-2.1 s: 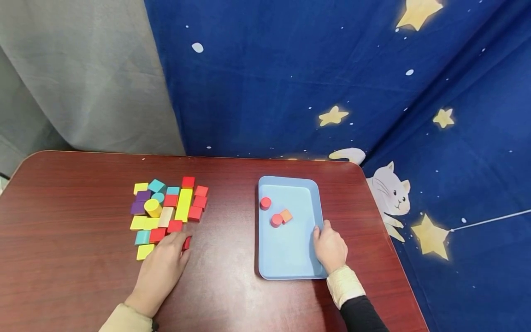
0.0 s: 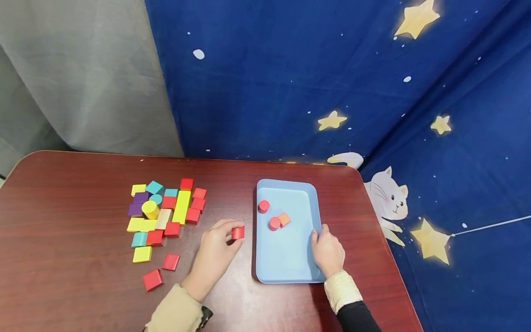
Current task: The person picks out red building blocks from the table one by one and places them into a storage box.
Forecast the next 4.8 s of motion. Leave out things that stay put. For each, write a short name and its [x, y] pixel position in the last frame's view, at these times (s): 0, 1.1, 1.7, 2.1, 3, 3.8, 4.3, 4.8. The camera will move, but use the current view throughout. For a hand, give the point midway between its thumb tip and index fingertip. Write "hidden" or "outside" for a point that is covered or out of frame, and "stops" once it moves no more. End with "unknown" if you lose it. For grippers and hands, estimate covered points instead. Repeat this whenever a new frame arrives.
red cylinder block: [238, 233] [278, 209] [279, 209] [281, 211] [280, 212] [275, 212] stops
left hand: [237, 234] [277, 208] [277, 208] [278, 210] [277, 211] [269, 206] [241, 206] [208, 213]

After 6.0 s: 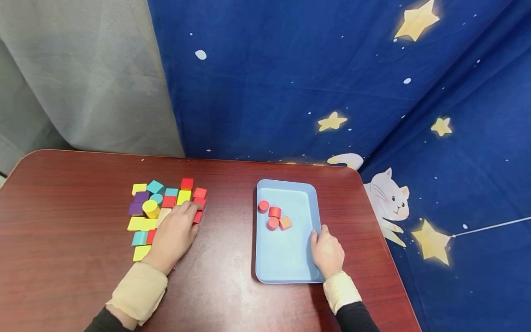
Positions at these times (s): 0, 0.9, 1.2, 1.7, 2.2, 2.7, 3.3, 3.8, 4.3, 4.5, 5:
red cube block: [197, 217] [208, 224] [220, 222] [247, 227] [282, 233] [281, 234] [278, 234] [279, 234] [278, 236] stops
left hand: [194, 219] [207, 227] [219, 225] [247, 228] [282, 234] [282, 234] [279, 235] stops

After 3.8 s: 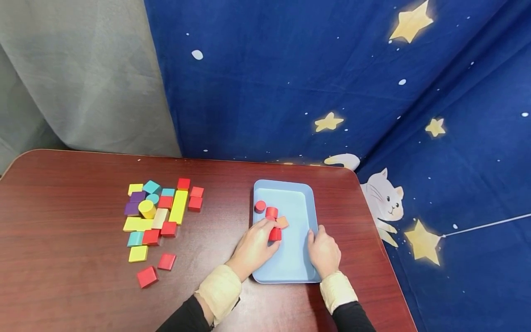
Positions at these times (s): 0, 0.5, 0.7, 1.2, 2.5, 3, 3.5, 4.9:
red cube block: [169, 229] [169, 229] [169, 229] [169, 229] [169, 229] [169, 229] [174, 233] [182, 234]
left hand: [274, 235] [273, 237] [273, 237] [274, 237] [214, 228] [181, 233] [180, 234] [185, 238]

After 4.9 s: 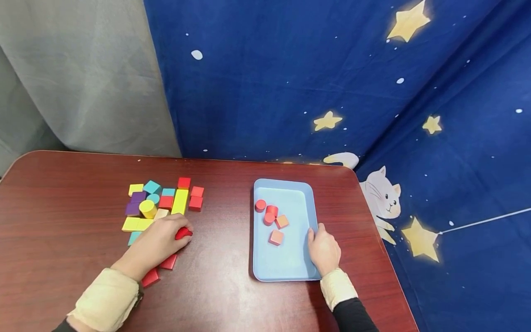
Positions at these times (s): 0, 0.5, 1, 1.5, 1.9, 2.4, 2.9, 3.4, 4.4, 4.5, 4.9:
red cube block: [183, 233] [209, 231] [237, 233] [252, 233] [260, 235] [264, 233] [268, 235] hidden hidden hidden hidden
left hand: [186, 237] [212, 234] [240, 235] [254, 236] [263, 237] [266, 235] stops

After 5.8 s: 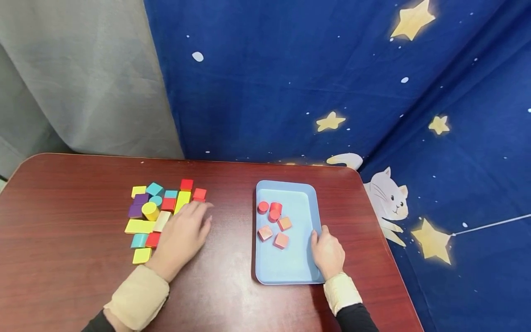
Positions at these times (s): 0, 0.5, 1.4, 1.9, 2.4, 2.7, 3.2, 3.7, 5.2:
red cube block: [168, 205] hidden hidden hidden hidden hidden [174, 198] [198, 201] [258, 224]
left hand: [207, 215] [182, 209] [167, 203] [169, 204] [167, 206] [169, 206] [169, 199] [195, 202] [257, 226]

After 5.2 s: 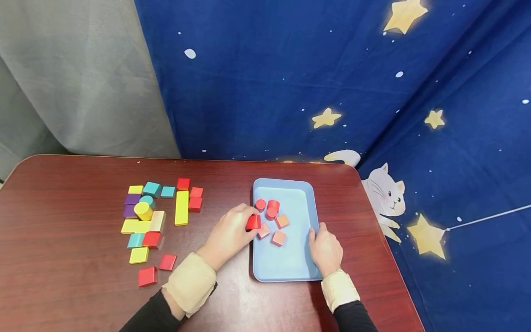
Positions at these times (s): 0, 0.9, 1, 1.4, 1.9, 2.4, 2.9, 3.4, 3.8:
red cube block: [254, 222] [263, 218] stops
left hand: [253, 224] [259, 217] [259, 216] [257, 219] [258, 220] [258, 220] [258, 217] [248, 225] [218, 232]

